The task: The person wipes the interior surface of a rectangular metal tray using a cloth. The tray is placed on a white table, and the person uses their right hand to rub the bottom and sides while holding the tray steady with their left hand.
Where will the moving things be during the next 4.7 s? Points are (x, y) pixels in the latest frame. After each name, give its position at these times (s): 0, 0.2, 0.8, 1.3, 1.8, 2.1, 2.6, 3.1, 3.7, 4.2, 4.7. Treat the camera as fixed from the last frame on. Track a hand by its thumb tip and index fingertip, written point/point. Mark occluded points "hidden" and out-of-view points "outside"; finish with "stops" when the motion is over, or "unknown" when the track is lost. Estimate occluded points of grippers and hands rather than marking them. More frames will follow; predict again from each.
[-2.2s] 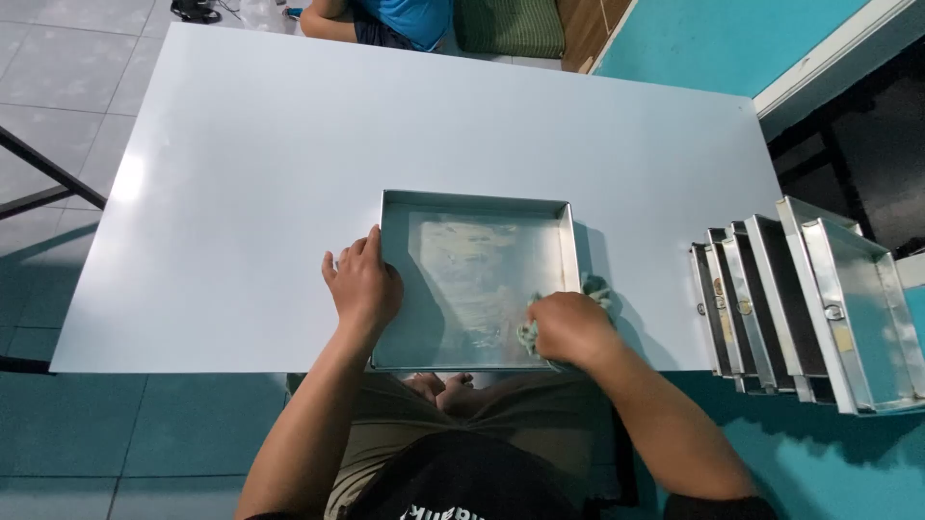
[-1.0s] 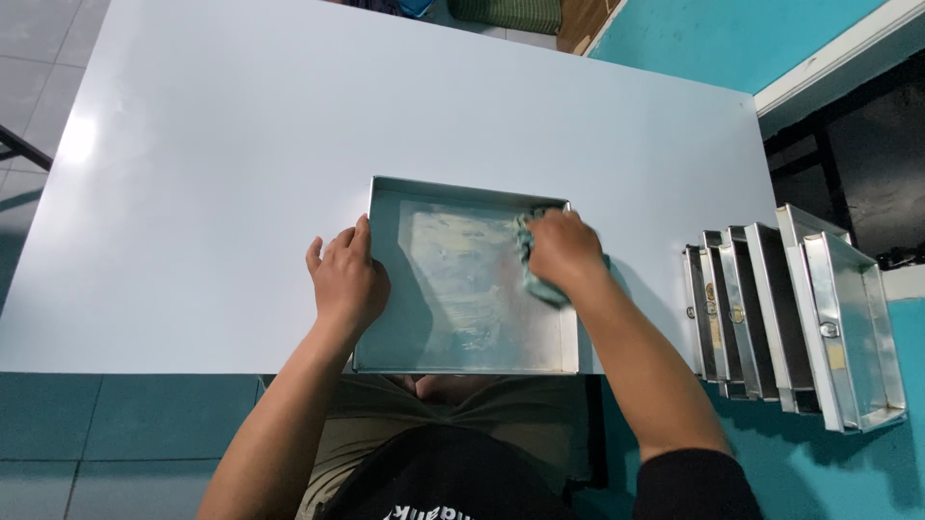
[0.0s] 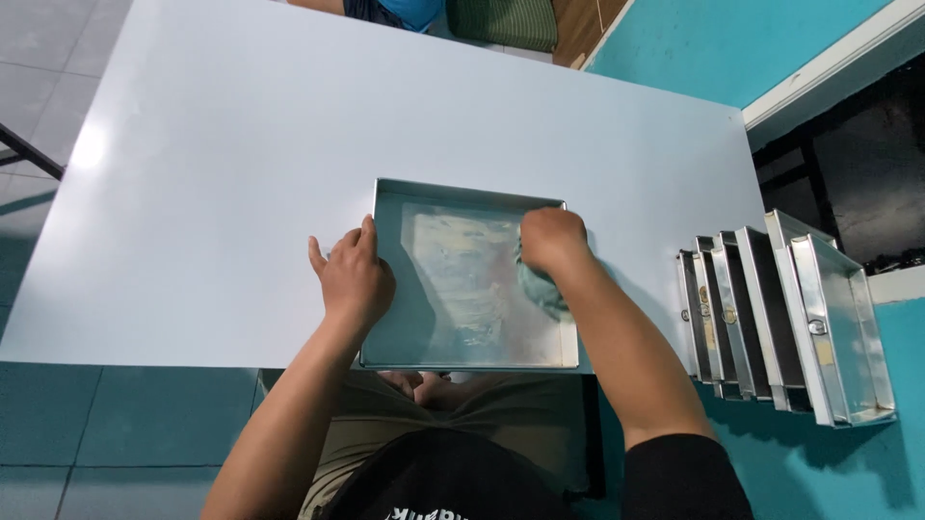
green cloth: (546, 274) (546, 260) (548, 296) (555, 298) (547, 284) (548, 270) (552, 313) (554, 294) (554, 276) (550, 331) (548, 270)
right hand: (535, 245)/(538, 251) (533, 239)/(534, 242) (541, 275)/(543, 280) (538, 291)/(538, 294) (540, 259)/(542, 263) (537, 252)/(538, 254) (545, 290)/(543, 292) (537, 288)/(541, 287) (541, 238)/(532, 242) (529, 356)/(521, 349) (524, 246)/(519, 242)

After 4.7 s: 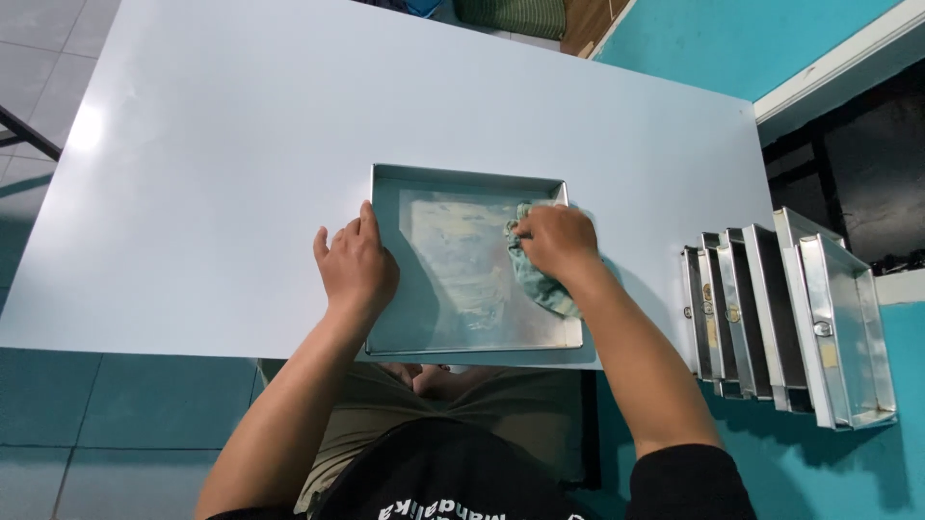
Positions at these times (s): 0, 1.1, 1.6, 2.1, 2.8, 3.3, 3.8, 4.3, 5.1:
green cloth: (549, 264) (555, 329) (550, 257) (551, 306) (549, 301) (553, 263) (549, 312) (550, 264) (547, 319)
right hand: (526, 240)/(520, 236) (529, 340)/(518, 334) (537, 220)/(537, 226) (521, 300)/(512, 298) (524, 289)/(515, 284) (535, 224)/(536, 227) (516, 297)/(510, 300) (533, 223)/(534, 228) (521, 300)/(514, 302)

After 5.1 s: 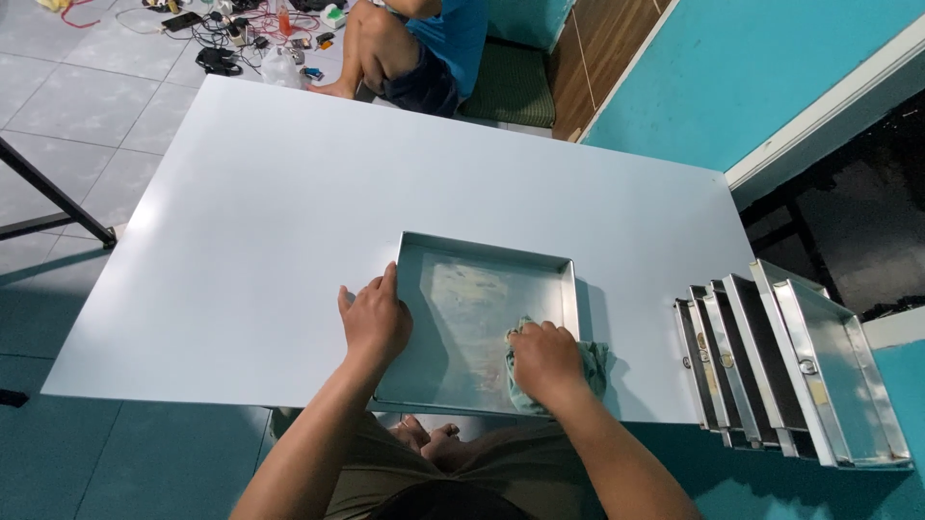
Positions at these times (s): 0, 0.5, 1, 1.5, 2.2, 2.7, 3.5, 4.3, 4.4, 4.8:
green cloth: (549, 367) (549, 333) (547, 329) (551, 365) (553, 313) (555, 285) (537, 281) (542, 291) (538, 288) (537, 333)
right hand: (524, 350)/(517, 352) (526, 298)/(520, 300) (532, 302)/(537, 305) (521, 348)/(516, 354) (543, 332)/(540, 312) (533, 298)/(528, 272) (517, 291)/(502, 267) (526, 304)/(513, 288) (525, 292)/(515, 277) (528, 376)/(509, 356)

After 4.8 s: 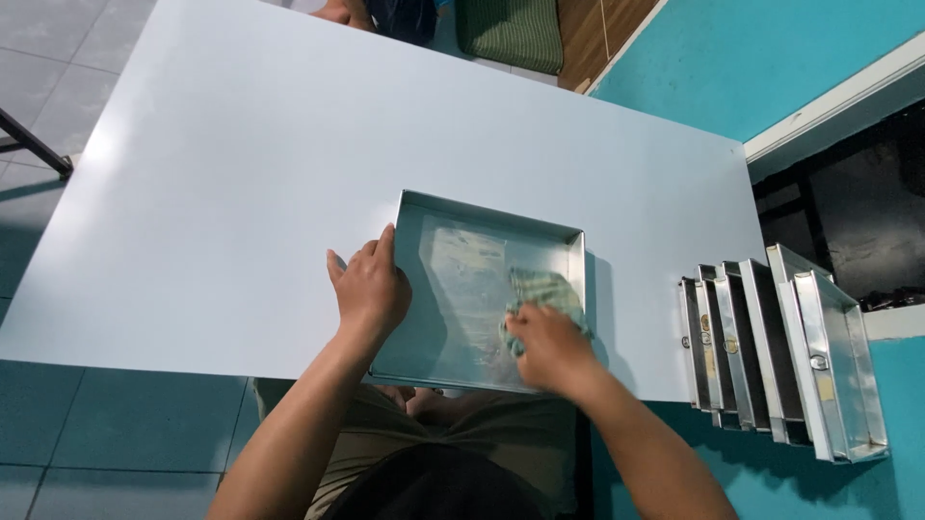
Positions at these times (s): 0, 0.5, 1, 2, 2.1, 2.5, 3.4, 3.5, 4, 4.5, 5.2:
green cloth: (542, 308) (545, 261) (549, 292) (487, 244) (525, 253) (495, 249) (447, 232) (445, 239) (472, 231) (527, 252) (492, 241)
right hand: (530, 353)/(510, 329) (535, 266)/(522, 243) (546, 316)/(531, 298) (479, 253)/(470, 238) (516, 259)/(504, 243) (486, 258)/(477, 241) (421, 254)/(413, 245) (421, 265)/(412, 255) (454, 246)/(444, 233) (520, 263)/(507, 245) (484, 252)/(469, 241)

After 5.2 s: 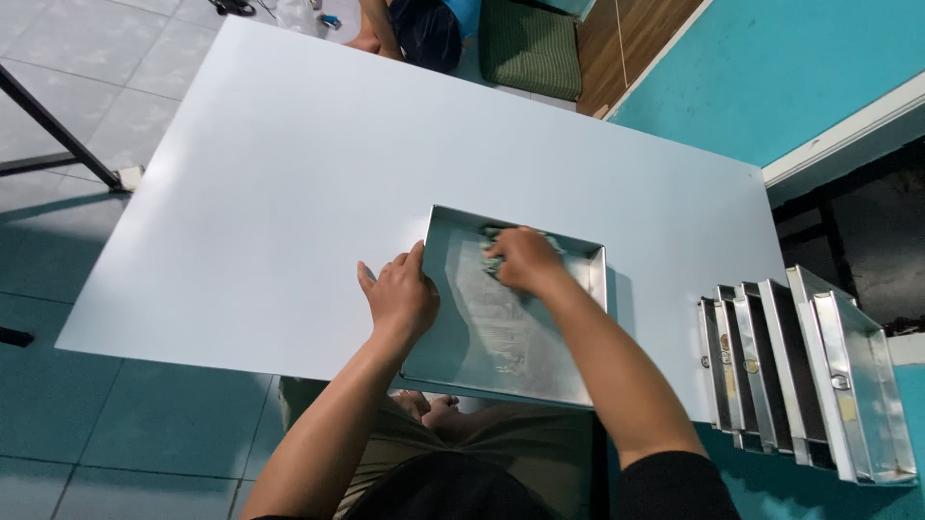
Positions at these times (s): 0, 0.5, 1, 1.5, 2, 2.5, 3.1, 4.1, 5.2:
green cloth: (515, 256) (539, 262) (480, 247) (552, 264) (444, 247) (443, 243) (538, 266) (560, 352) (553, 339)
right hand: (506, 266)/(492, 255) (530, 273)/(514, 265) (467, 256)/(456, 252) (538, 268)/(526, 261) (440, 227)/(429, 212) (436, 229)/(442, 217) (529, 263)/(528, 246) (561, 355)/(553, 346) (554, 346)/(541, 327)

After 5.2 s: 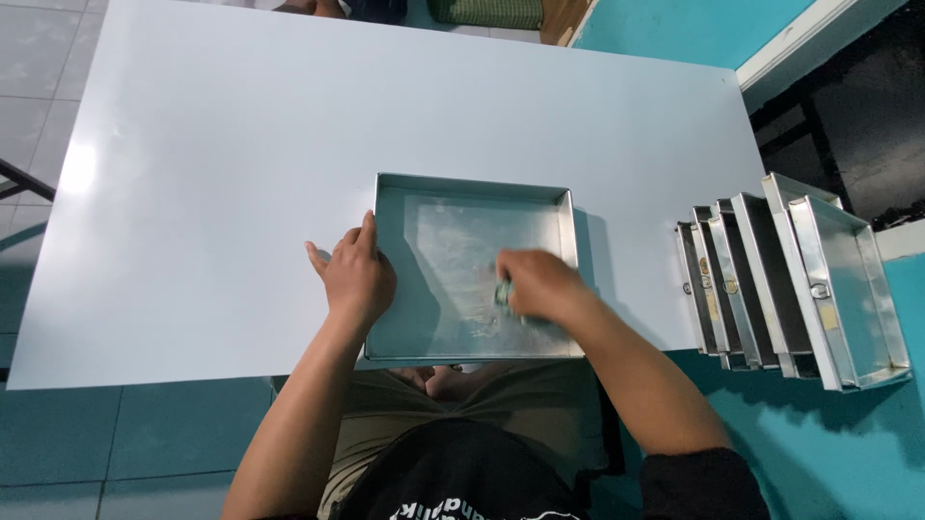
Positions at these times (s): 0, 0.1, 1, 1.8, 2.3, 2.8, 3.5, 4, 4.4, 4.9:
green cloth: (522, 293) (522, 259) (523, 274) (515, 311) (519, 261) (512, 299) (508, 307) (513, 239) (507, 281) (503, 232)
right hand: (524, 300)/(508, 283) (522, 263)/(510, 240) (515, 275)/(517, 262) (503, 319)/(509, 306) (508, 249)/(509, 244) (501, 302)/(501, 292) (498, 317)/(494, 313) (496, 226)/(493, 219) (495, 291)/(489, 286) (489, 222)/(490, 210)

